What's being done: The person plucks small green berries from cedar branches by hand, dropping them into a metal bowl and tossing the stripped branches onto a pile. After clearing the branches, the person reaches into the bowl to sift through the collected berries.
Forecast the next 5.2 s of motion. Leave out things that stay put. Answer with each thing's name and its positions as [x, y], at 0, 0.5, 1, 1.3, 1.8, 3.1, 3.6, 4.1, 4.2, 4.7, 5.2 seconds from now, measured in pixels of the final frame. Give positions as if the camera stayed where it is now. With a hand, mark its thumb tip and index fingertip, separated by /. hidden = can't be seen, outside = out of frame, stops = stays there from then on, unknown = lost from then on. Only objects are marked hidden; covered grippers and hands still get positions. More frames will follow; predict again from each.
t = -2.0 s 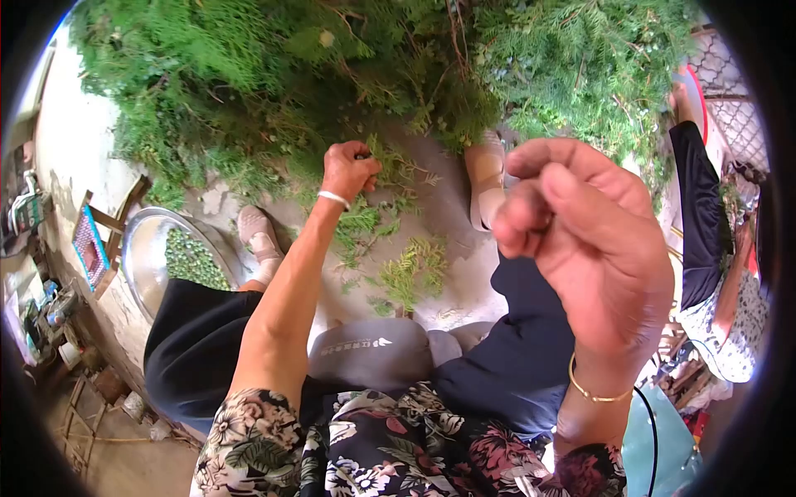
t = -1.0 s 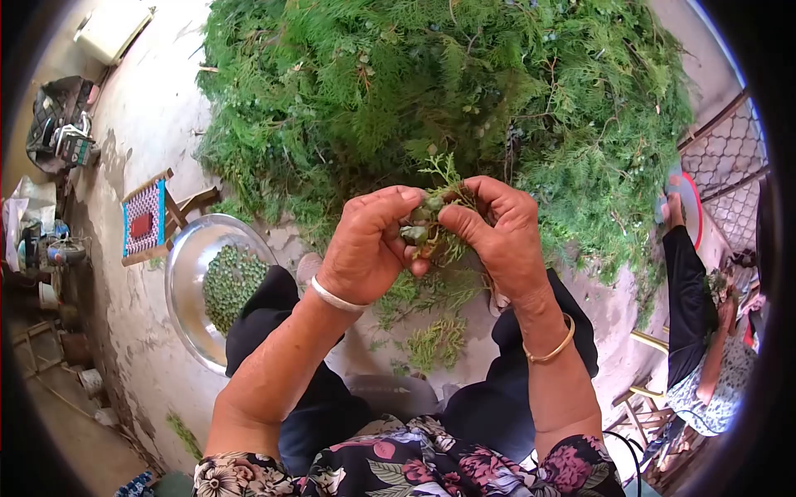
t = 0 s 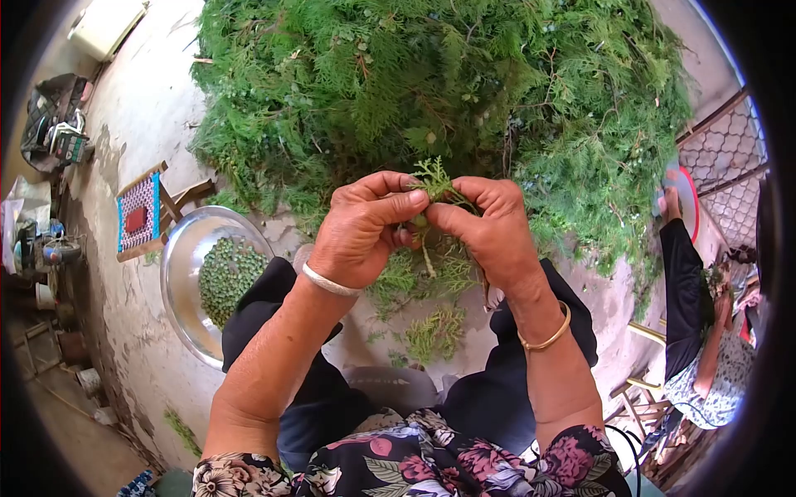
small thin cedar sprig: [438, 205] [449, 211] [462, 207] [458, 214] [466, 218] [510, 228] [467, 212] [465, 205] [469, 210] [520, 222] [530, 225]
handful of green cedar berries: hidden hidden hidden hidden hidden [399, 205] [402, 227] [405, 249] [405, 251] [416, 211] hidden
left hand: [415, 191]/[413, 186] [427, 187]/[432, 197] [430, 190]/[437, 184] [435, 193]/[437, 193] [417, 192]/[432, 182] [394, 165]/[417, 178] [426, 198]/[421, 199] [441, 211]/[435, 217] [441, 213]/[437, 218] [374, 155]/[438, 175] [198, 251]/[199, 242]
right hand: [435, 211]/[431, 208] [443, 211]/[436, 215] [457, 191]/[457, 203] [449, 196]/[448, 214] [454, 192]/[449, 206] [538, 183]/[532, 203] [448, 201]/[449, 198] [449, 215]/[446, 209] [453, 216]/[447, 214] [525, 164]/[508, 166] [539, 162]/[519, 165]

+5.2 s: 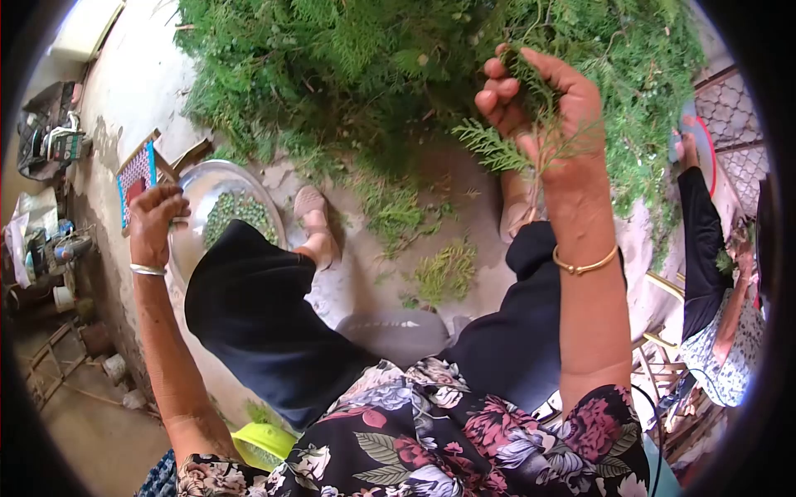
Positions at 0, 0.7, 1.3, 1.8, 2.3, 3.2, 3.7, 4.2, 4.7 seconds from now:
small thin cedar sprig: [532, 124] [541, 126] [584, 149] [561, 148] [556, 145] [469, 187] [501, 159] [479, 165] hidden
bushy green cedar sprig: hidden hidden hidden [384, 148] [394, 146] [412, 143] [437, 77] [431, 72] [423, 96]
left hand: [183, 200]/[185, 192] [385, 170]/[378, 145] [429, 212]/[429, 208] [383, 146]/[357, 139] [372, 133]/[372, 134] [441, 207]/[430, 168] [344, 85]/[357, 85] [405, 124]/[395, 131] [373, 175]/[380, 169]
right hand: [534, 53]/[510, 55] [555, 64]/[508, 61] [582, 87]/[553, 90] [564, 94]/[537, 103] [550, 81]/[521, 93] [448, 88]/[414, 119] [459, 88]/[465, 98] [427, 110]/[427, 90] [425, 151]/[413, 114]

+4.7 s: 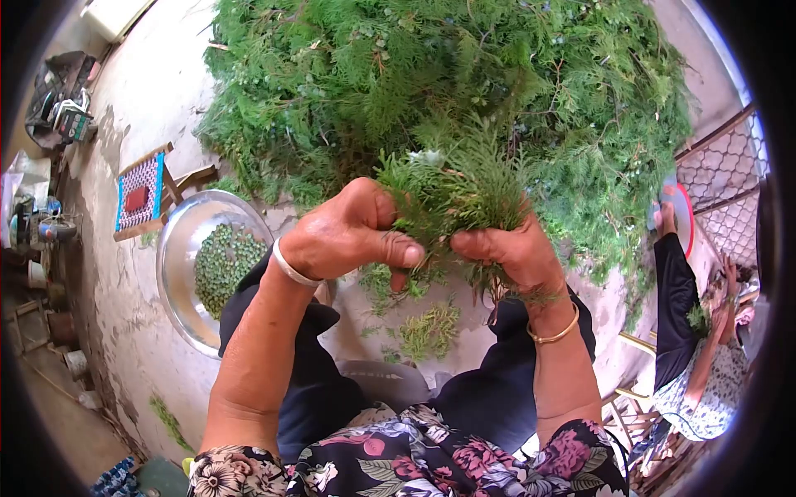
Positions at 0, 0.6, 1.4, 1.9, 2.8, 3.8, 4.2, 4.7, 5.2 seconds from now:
bushy green cedar sprig: [460, 193] [453, 186] [448, 203] [442, 220] [476, 208] [459, 220] [448, 240] [437, 228] [470, 195]
handful of green cedar berries: hidden hidden [315, 134] [323, 148] [336, 172] [320, 164] [328, 168] [339, 174] [350, 180]
left hand: [422, 254]/[419, 246] [414, 214]/[412, 204] [297, 114]/[323, 128] [420, 199]/[416, 195] [325, 133]/[347, 145] [324, 130]/[335, 149] [401, 183]/[408, 204] [404, 204]/[391, 210] [317, 129]/[363, 150]
right hand: [458, 238]/[450, 205] [447, 225]/[442, 213] [447, 244]/[442, 223] [432, 266]/[427, 242] [479, 217]/[473, 213] [472, 239]/[470, 226] [464, 251]/[464, 236] [447, 250]/[447, 237] [504, 196]/[486, 198]

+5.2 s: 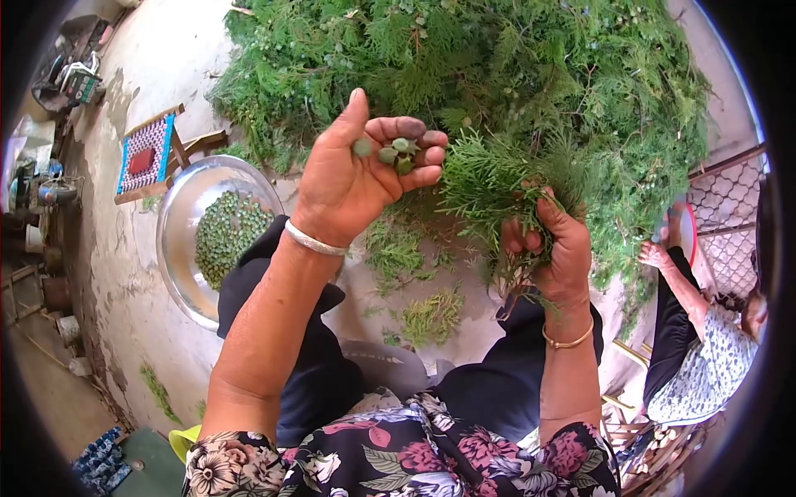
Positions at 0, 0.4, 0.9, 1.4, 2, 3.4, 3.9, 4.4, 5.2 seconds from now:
bushy green cedar sprig: [510, 184] [549, 187] [529, 259] [478, 262] [514, 185] [538, 179] [550, 180] [562, 157] [551, 159]
cedar sprig with reddish stem: hidden hidden hidden hidden hidden [392, 151] [516, 168] [512, 121] [498, 131]
handful of green cedar berries: [394, 153] [214, 163] hidden hidden hidden hidden hidden hidden hidden
left hand: [364, 94]/[412, 123] [190, 120]/[218, 143] [251, 217]/[244, 187] [444, 173]/[466, 170] [383, 159]/[384, 165] [385, 181]/[387, 184] [456, 246]/[467, 242] [475, 154]/[468, 147] [429, 137]/[427, 130]
right hand: [547, 190]/[527, 189] [586, 199]/[563, 198] [577, 227]/[557, 232] [503, 284]/[495, 244] [532, 185]/[528, 182] [543, 186]/[542, 192] [535, 164]/[511, 166] [529, 164]/[523, 159] [518, 168]/[521, 153]

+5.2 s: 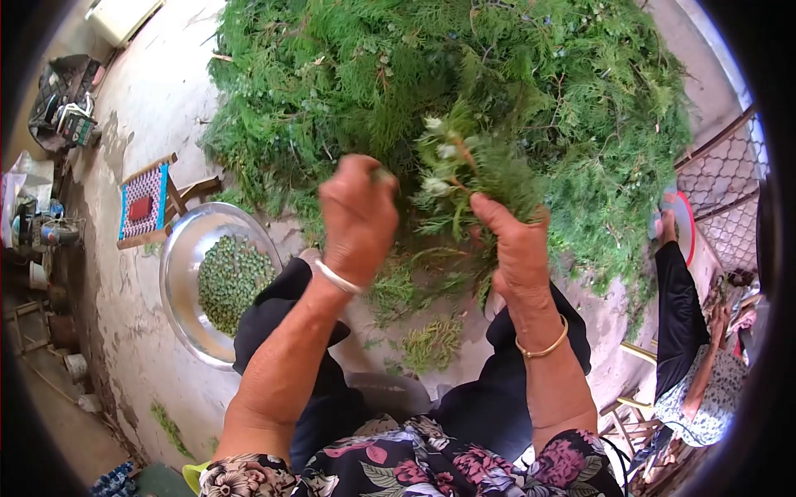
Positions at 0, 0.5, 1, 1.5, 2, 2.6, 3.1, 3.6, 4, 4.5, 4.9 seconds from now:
bushy green cedar sprig: [510, 186] [503, 189] [510, 193] [491, 198] [492, 204] [471, 201] [484, 205] [477, 209] [477, 211] [468, 210] [470, 213]
cedar sprig with reddish stem: [454, 168] [445, 163] [462, 171] [431, 174] [436, 174] [407, 192] [427, 181] [415, 188] [420, 192] [409, 193] [412, 197]
handful of green cedar berries: hidden [412, 223] [390, 206] [369, 189] [348, 173] [353, 190] [357, 205] [371, 215] [383, 225] hidden hidden
left hand: [391, 181]/[389, 175] [427, 184]/[431, 182] [352, 153]/[351, 143] [415, 200]/[418, 196] [343, 160]/[349, 151] [379, 171]/[377, 166] [360, 170]/[372, 174] [407, 200]/[401, 165] [396, 175]/[406, 184] [414, 209]/[413, 186] [410, 223]/[417, 197]
right hand: [477, 201]/[479, 185] [470, 209]/[470, 197] [483, 208]/[485, 194] [460, 224]/[460, 209] [464, 227]/[463, 215] [441, 240]/[440, 228] [454, 234]/[455, 222] [449, 241]/[447, 221] [448, 241]/[447, 222] [446, 244]/[443, 229] [448, 245]/[445, 230]

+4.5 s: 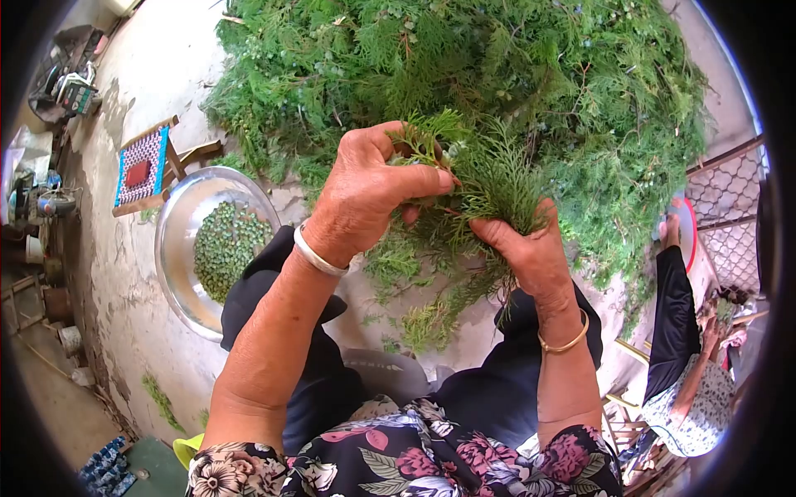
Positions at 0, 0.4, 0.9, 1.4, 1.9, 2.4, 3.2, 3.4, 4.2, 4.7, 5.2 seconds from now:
bushy green cedar sprig: [500, 186] [502, 189] [495, 189] [545, 182] [519, 205] [490, 199] [482, 191] [480, 193] [505, 175] [501, 198] [489, 188]
cedar sprig with reddish stem: [440, 162] [443, 166] [437, 172] [482, 158] [452, 179] [425, 190] [458, 139] [458, 129] [443, 149] [448, 170] [440, 153]
left hand: [449, 178]/[445, 154] [442, 194]/[448, 166] [432, 192]/[430, 173] [278, 112]/[283, 109] [168, 220]/[149, 207] [410, 169]/[423, 160] [414, 139]/[403, 131] [419, 153]/[406, 139] [379, 125]/[388, 115] [433, 170]/[437, 162] [371, 116]/[366, 112]
right hand: [474, 221]/[472, 204] [476, 221]/[474, 205] [470, 224]/[467, 205] [513, 210]/[512, 193] [497, 240]/[491, 206] [469, 241]/[464, 209] [492, 182]/[494, 156] [487, 187]/[491, 158] [483, 206]/[483, 182] [479, 228]/[474, 195] [479, 217]/[474, 201]

